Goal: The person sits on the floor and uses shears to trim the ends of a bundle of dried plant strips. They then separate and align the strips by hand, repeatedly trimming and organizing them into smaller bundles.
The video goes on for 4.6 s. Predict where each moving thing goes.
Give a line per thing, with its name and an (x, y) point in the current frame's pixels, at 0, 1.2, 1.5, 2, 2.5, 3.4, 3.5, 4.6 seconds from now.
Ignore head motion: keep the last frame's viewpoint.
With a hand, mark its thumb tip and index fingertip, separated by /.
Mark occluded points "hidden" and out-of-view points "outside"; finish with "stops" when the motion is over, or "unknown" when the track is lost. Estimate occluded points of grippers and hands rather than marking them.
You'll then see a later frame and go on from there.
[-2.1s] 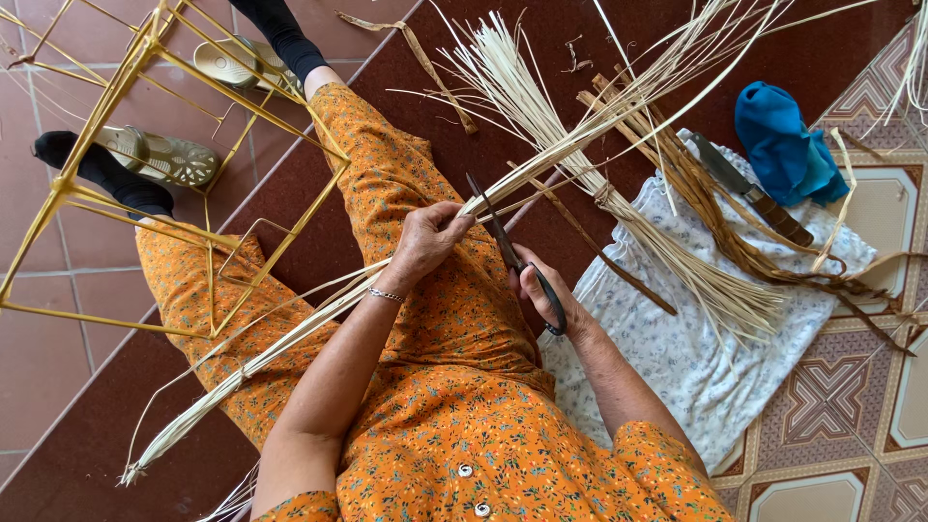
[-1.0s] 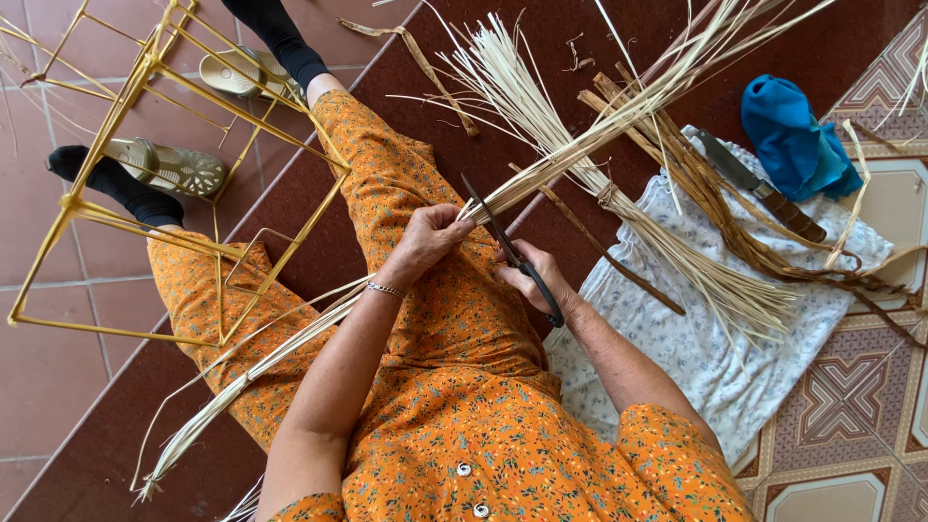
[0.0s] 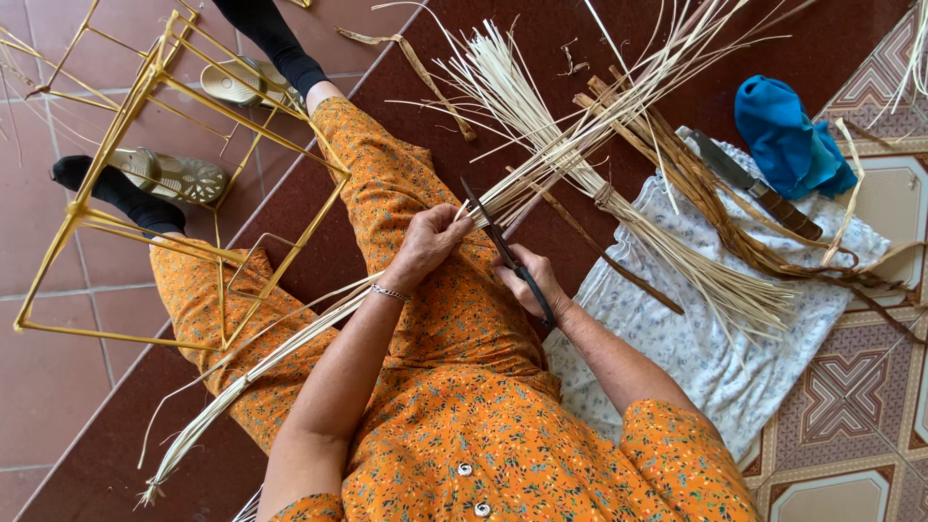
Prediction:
black-handled metal shears: (508, 255) (504, 252) (502, 253) (558, 315) (614, 320) (558, 346) stops
bundle of pale plant strips tied at one end: (355, 294) (340, 306) (334, 311) (325, 320) (312, 310) (388, 270) (401, 258) (343, 230)
left hand: (470, 220)/(467, 229) (469, 222)/(471, 230) (471, 220)/(473, 225) (463, 213)/(470, 214) (459, 212)/(468, 174) (345, 236)/(356, 213) (319, 286)/(342, 280) (331, 295)/(342, 289)
right hand: (499, 268)/(497, 263) (488, 260)/(491, 255) (490, 265)/(491, 258) (529, 310)/(542, 287) (608, 335)/(622, 289) (454, 186)/(444, 195) (476, 148)/(467, 163) (359, 255)/(358, 254)

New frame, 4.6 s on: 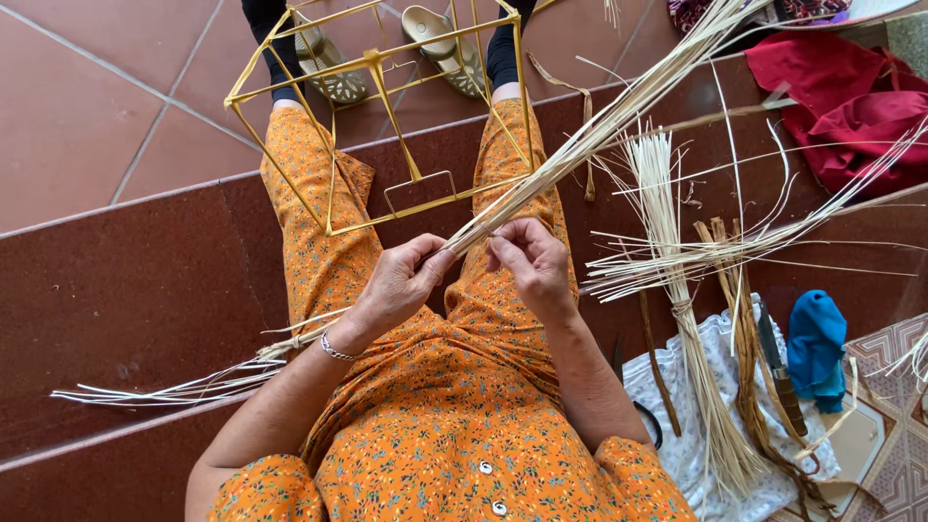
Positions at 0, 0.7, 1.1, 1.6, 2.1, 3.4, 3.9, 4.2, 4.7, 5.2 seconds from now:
bundle of pale plant strips tied at one end: (500, 213) (501, 210) (496, 216) (510, 193) (507, 209) (517, 199) (496, 196) (528, 220) (586, 218) (631, 211)
left hand: (451, 254)/(455, 255) (462, 251)/(462, 247) (464, 253)/(469, 235) (461, 251)/(467, 237) (465, 254)/(467, 248) (455, 244)/(461, 238) (460, 227)/(470, 220) (482, 240)/(491, 233) (439, 263)/(458, 260) (441, 278)/(457, 289)
right hand: (500, 240)/(498, 239) (504, 226)/(505, 227) (499, 221)/(498, 220) (497, 224)/(494, 221) (501, 229)/(499, 223) (512, 237)/(532, 233) (511, 242)/(497, 215) (533, 209)/(517, 206) (691, 148)/(676, 147) (746, 140)/(730, 136)

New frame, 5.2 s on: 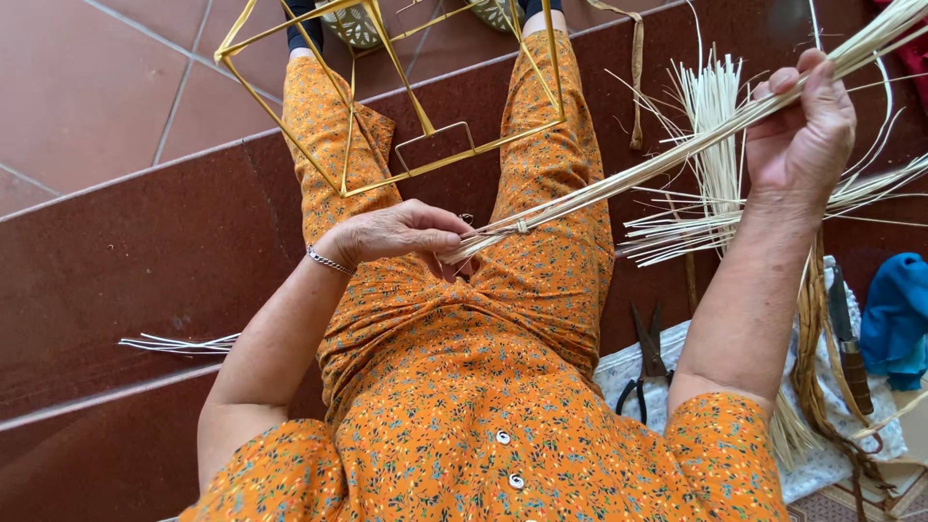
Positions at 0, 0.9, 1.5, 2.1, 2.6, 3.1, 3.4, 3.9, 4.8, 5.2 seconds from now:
bundle of pale plant strips tied at one end: (674, 157) (671, 162) (647, 171) (597, 144) (533, 169) (518, 175) (531, 153) (482, 43) (674, 28) (685, 48)
loose bunch of pale plant strips: (826, 200) (826, 200) (826, 200) (826, 200) (826, 200) (826, 200) (826, 200) (747, 210) (764, 210) (759, 201)
left hand: (454, 236)/(473, 248) (468, 221)/(481, 229) (528, 202)/(537, 211) (408, 217)/(417, 206) (297, 235)/(303, 226) (304, 234)/(306, 234) (312, 233)/(314, 239) (379, 188)/(390, 202) (613, 138)/(601, 136) (608, 152)/(602, 150)
right hand: (833, 61)/(812, 58) (781, 99)/(761, 70) (826, 72)/(813, 66) (753, 87)/(738, 72) (761, 88)/(742, 71) (772, 105)/(722, 124) (799, 81)/(770, 71) (742, 216)/(746, 240) (709, 200)/(780, 234) (700, 204)/(756, 220)

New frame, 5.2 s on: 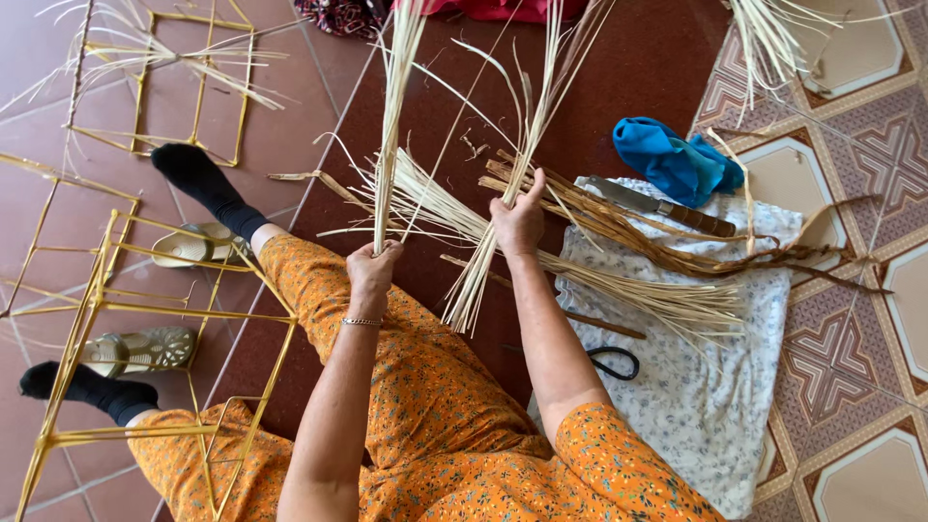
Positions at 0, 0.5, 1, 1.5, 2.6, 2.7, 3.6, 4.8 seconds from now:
bundle of pale plant strips tied at one end: (389, 130) (428, 170) (297, 174) outside (93, 481) stops
loose bunch of pale plant strips: (522, 167) (496, 168) (528, 131) (347, 210) (97, 393) (108, 397) (150, 299) (259, 199)
left hand: (399, 245)/(396, 245) (432, 274)/(430, 278) (288, 304)/(306, 280) outside (110, 511)/(114, 490) (115, 472)/(108, 437) (171, 304)/(188, 289) (332, 235)/(330, 235)
right hand: (495, 204)/(539, 174) (491, 175)/(483, 175) (521, 154)/(503, 145) (347, 186)/(313, 195) (174, 408)/(159, 411) (192, 410)/(172, 410) (352, 405)/(345, 413) (395, 287)/(402, 279)

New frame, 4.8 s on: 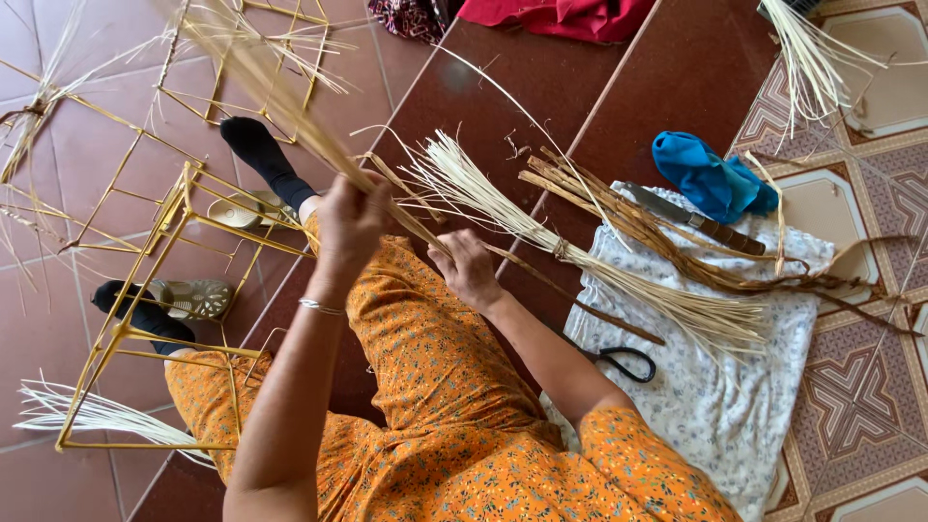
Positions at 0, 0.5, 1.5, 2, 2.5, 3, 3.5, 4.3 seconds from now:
loose bunch of pale plant strips: (326, 148) (364, 194) (342, 164) (344, 186) (316, 132) (366, 201) (353, 237) (355, 274)
left hand: (387, 189)/(385, 190) (418, 253)/(431, 269) (385, 221)/(399, 217) (351, 189)/(365, 178) (357, 200)/(369, 189) (332, 373)/(344, 360) (309, 422)/(310, 407) (333, 376)/(340, 366)
right hand: (430, 254)/(437, 249) (425, 315)/(425, 300) (471, 252)/(473, 251) (438, 247)/(421, 259) (401, 224)/(370, 231) (336, 234)/(319, 193) (316, 286)/(319, 313) (370, 335)/(367, 333)

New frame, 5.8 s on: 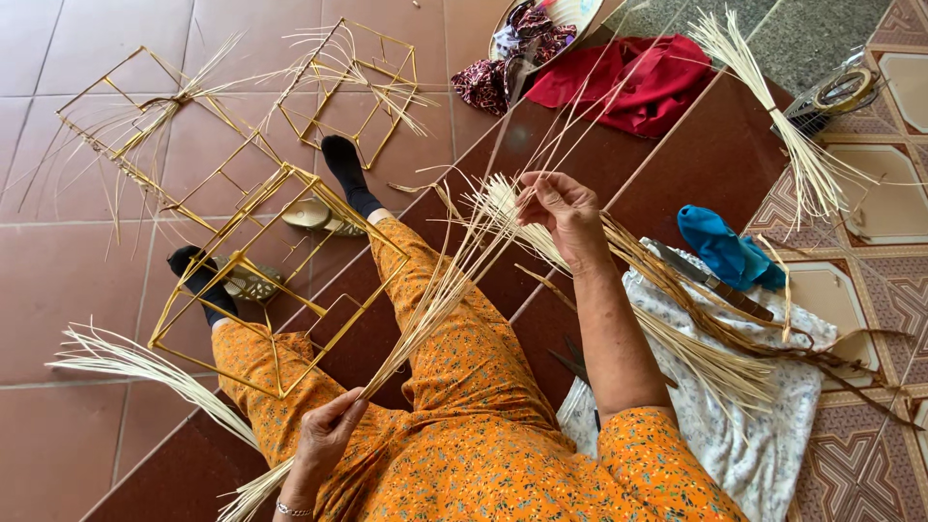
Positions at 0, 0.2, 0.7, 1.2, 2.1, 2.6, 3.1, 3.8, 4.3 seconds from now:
loose bunch of pale plant strips: (435, 307) (431, 309) (433, 316) (436, 337) (433, 316) (439, 314) (430, 328) (307, 372) (256, 346)
thin bunch of long pale strips: hidden hidden hidden hidden hidden hidden hidden (711, 284) (743, 295)
left hand: (362, 406)/(363, 391) (360, 405)/(360, 391) (362, 411)/(362, 398) (361, 421)/(366, 408) (353, 409)/(355, 403) (339, 420)/(342, 413) (312, 417)/(312, 412) (252, 442)/(249, 448) (228, 431)/(239, 436)
right hand: (540, 180)/(526, 180) (545, 182)/(536, 187) (523, 204)/(513, 204) (512, 219)/(496, 195) (504, 227)/(501, 233) (564, 175)/(561, 184) (689, 163)/(680, 172) (898, 327)/(868, 324) (886, 415)/(874, 414)

